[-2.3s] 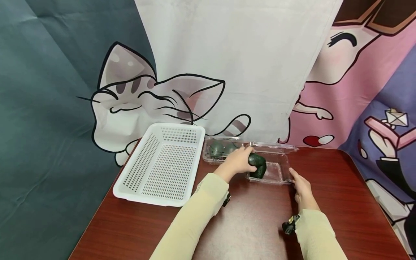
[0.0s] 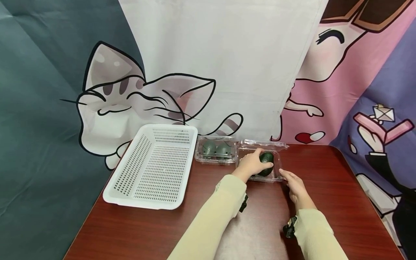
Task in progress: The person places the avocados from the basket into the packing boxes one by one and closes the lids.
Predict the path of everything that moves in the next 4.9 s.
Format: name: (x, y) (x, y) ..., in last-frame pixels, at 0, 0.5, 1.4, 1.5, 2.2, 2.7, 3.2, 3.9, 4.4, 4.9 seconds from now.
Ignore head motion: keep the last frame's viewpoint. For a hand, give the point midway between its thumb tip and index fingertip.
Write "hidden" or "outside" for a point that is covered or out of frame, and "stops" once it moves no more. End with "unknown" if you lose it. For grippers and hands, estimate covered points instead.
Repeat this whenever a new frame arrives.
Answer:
left hand: (269, 157) (269, 159) (267, 165) (267, 165) (266, 163) (262, 166) (241, 143) (249, 154) (250, 161) (249, 165)

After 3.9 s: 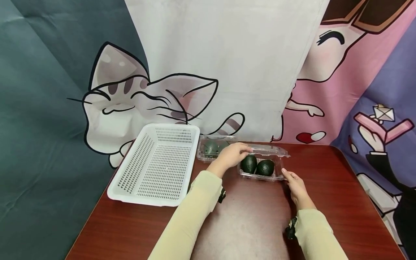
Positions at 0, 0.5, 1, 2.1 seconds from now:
left hand: (251, 153) (251, 160) (250, 163) (227, 154)

